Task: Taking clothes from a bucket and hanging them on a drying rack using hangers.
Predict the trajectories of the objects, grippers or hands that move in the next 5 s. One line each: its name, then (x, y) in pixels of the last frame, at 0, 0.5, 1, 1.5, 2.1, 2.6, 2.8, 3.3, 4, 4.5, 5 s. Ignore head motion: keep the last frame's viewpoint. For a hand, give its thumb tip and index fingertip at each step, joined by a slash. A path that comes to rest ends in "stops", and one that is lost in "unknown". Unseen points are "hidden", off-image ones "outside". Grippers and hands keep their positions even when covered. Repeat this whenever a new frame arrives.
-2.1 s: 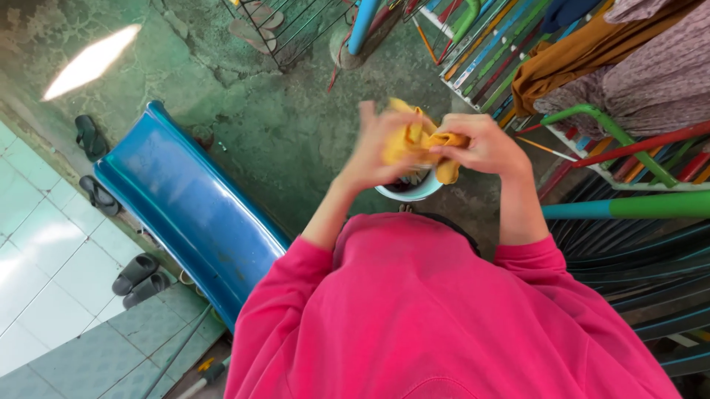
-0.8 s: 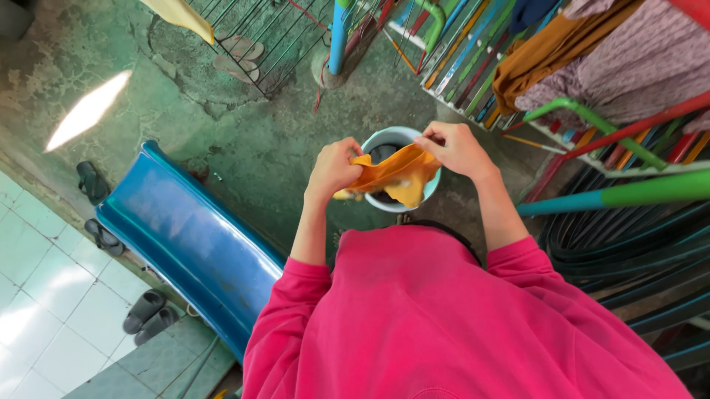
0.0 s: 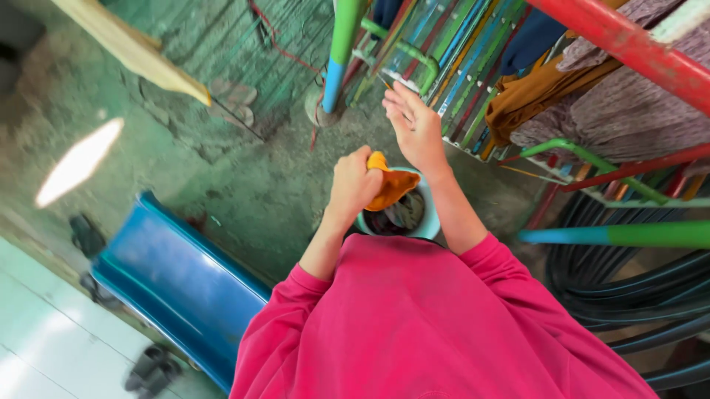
yellow printed T-shirt: (390, 185) (381, 176) (370, 146) (356, 163) (362, 144) (364, 117) (368, 119) (365, 118) (375, 117) (372, 146) (380, 137)
yellow wire hanger: hidden hidden hidden hidden hidden hidden hidden (445, 23) (447, 42) (442, 69) (433, 80)
left hand: (373, 162)/(373, 162) (375, 155)/(379, 154) (370, 126)/(373, 121) (367, 137)/(368, 133) (374, 110)/(369, 106) (377, 70)/(376, 67) (380, 73)/(379, 70) (376, 70)/(374, 68) (383, 70)/(399, 36) (384, 108)/(400, 95) (401, 95)/(411, 87)
right hand: (390, 110)/(392, 87) (406, 94)/(437, 72) (420, 78)/(441, 57) (449, 49)/(463, 43) (442, 6)/(449, 8) outside/(450, 3) outside/(455, 3) outside (458, 18)/(465, 10) (447, 58)/(450, 56) (430, 93)/(437, 83)

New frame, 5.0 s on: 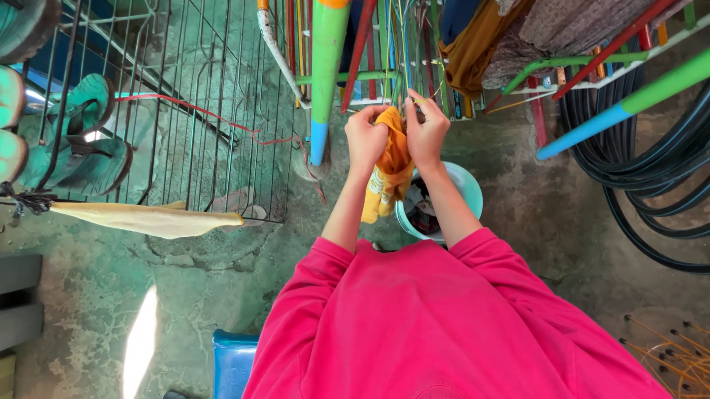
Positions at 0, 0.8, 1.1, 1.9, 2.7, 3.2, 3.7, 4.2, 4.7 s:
yellow printed T-shirt: (389, 162) (375, 210) (348, 230) (304, 240) (271, 201) (260, 168) (318, 251) (259, 248) (305, 238)
yellow wire hanger: (404, 89) (371, 137) (338, 148) (268, 180) (320, 224) (342, 236) (368, 251) (337, 168) (350, 178)
left hand: (384, 118)/(388, 106) (363, 178)/(356, 164) (338, 202)/(333, 192) (277, 217)/(272, 216) (243, 151)/(227, 149) (309, 192)/(305, 180) (292, 230)/(284, 223) (181, 202)/(174, 205) (234, 229)/(227, 225)
right hand: (408, 100)/(409, 89) (375, 151)/(377, 139) (343, 176)/(343, 166) (291, 170)/(279, 165) (346, 244)/(333, 234) (319, 194)/(314, 193) (353, 233)/(329, 236) (365, 231)/(353, 221) (394, 179)/(396, 176)

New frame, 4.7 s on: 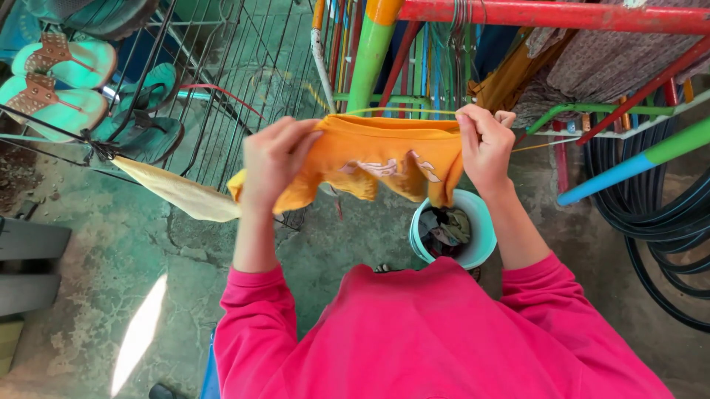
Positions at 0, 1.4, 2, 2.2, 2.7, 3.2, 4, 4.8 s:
yellow printed T-shirt: (372, 155) (430, 150) (444, 192) (418, 208) (433, 233) (349, 178) (278, 7) outside
yellow wire hanger: (416, 111) (504, 95) (455, 154) (425, 162) (424, 186) (340, 106) outside hidden
left hand: (317, 129)/(312, 124) (285, 124)/(268, 124) (363, 152)/(356, 142) (344, 164)/(338, 155) (298, 202)/(295, 198) (273, 157)/(261, 134) (253, 47)/(263, 24) outside
right hand: (457, 116)/(461, 111) (554, 125)/(567, 126) (526, 191)/(532, 177) (528, 216)/(530, 213) (567, 265)/(564, 257) (421, 237)/(398, 196) (251, 54)/(245, 15) unknown

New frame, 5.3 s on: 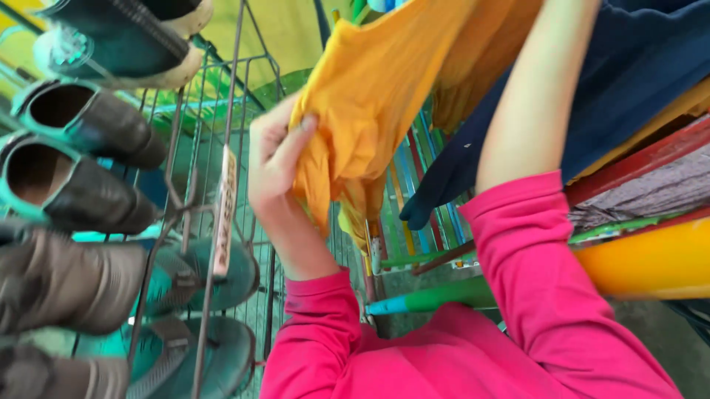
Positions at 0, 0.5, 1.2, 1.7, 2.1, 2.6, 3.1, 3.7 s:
yellow printed T-shirt: (361, 105) (429, 55) outside outside outside (592, 33) (625, 86) (625, 79)
dark orange top on a hanger: (483, 55) hidden hidden hidden (393, 71) outside (510, 9) outside
left hand: (314, 118)/(322, 92) outside outside outside outside outside outside (480, 77)/(483, 72)

